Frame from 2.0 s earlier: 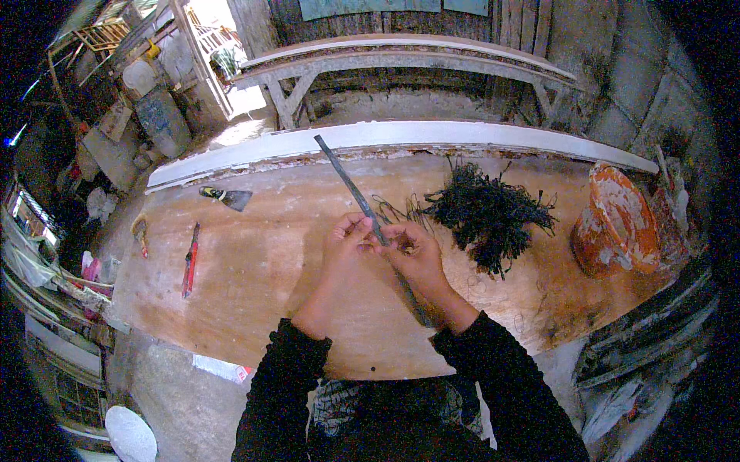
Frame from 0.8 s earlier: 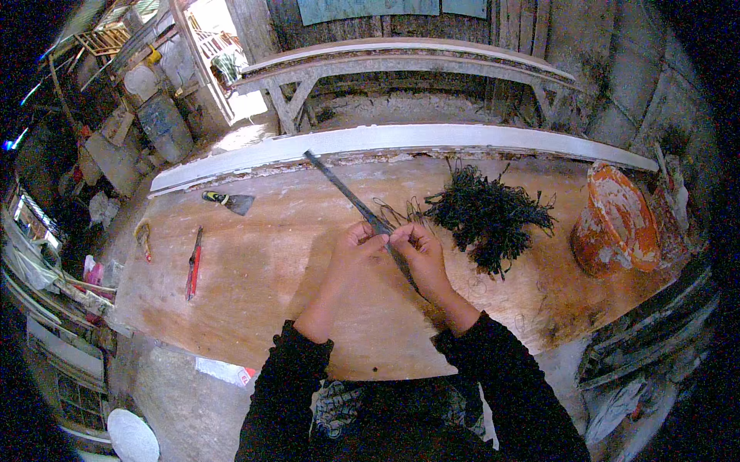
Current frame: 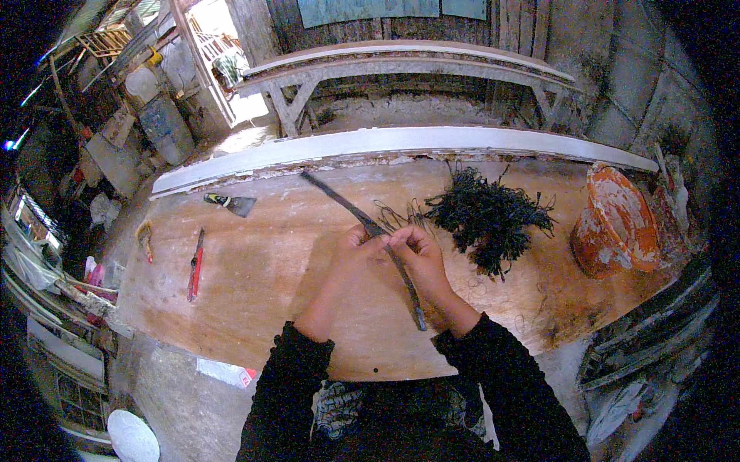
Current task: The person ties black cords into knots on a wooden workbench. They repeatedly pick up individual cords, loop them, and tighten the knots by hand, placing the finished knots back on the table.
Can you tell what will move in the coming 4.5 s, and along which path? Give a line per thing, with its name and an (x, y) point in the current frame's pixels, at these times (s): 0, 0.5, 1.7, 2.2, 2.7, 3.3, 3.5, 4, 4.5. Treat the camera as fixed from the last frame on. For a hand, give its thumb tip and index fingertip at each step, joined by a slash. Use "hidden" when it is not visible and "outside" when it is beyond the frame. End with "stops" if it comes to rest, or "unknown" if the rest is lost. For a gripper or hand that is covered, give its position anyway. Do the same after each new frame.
flat black plastic cord: (383, 237) (385, 238) (388, 236) (388, 235) (386, 237) (389, 240) (386, 240) (366, 258) (366, 265)
left hand: (384, 238)/(384, 233) (380, 236)/(377, 233) (380, 236)/(382, 231) (381, 233)/(380, 229) (378, 234)/(373, 232) (383, 240)/(383, 231) (382, 239)/(382, 230) (363, 256)/(365, 253) (363, 263)/(364, 257)
right hand: (393, 239)/(394, 245) (392, 243)/(394, 245) (394, 242)/(394, 243) (394, 242)/(395, 241) (398, 238)/(399, 238) (399, 235)/(400, 238) (398, 238)/(398, 239) (374, 262)/(374, 261) (372, 270)/(374, 271)

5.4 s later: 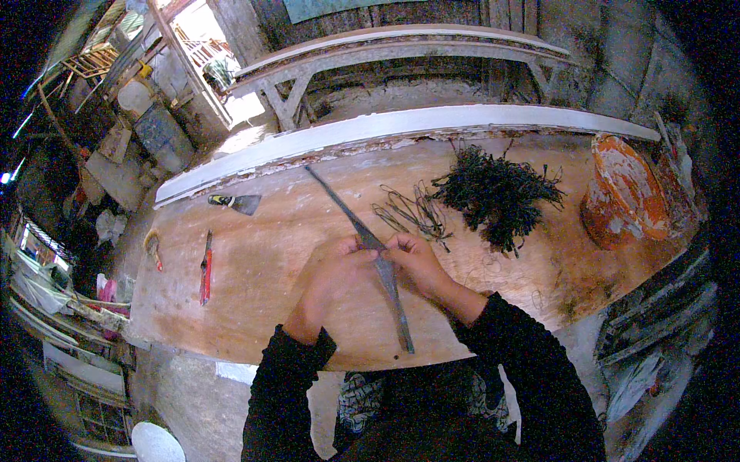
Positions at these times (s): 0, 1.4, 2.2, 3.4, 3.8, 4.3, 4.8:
flat black plastic cord: (378, 252) (374, 250) (374, 250) (372, 256) (230, 232) (269, 238) (366, 248)
thin black cord strand: hidden hidden hidden hidden (379, 269) (388, 261) (379, 252)
left hand: (372, 254)/(375, 247) (371, 250)/(372, 241) (371, 251)/(373, 250) (372, 253)/(377, 251) (217, 234)/(224, 234) (264, 223)/(264, 229) (371, 252)/(371, 248)
right hand: (384, 254)/(386, 255) (380, 252)/(382, 254) (380, 251)/(384, 256) (385, 260)/(390, 262) (377, 272)/(393, 272) (387, 260)/(392, 259) (383, 248)/(378, 245)

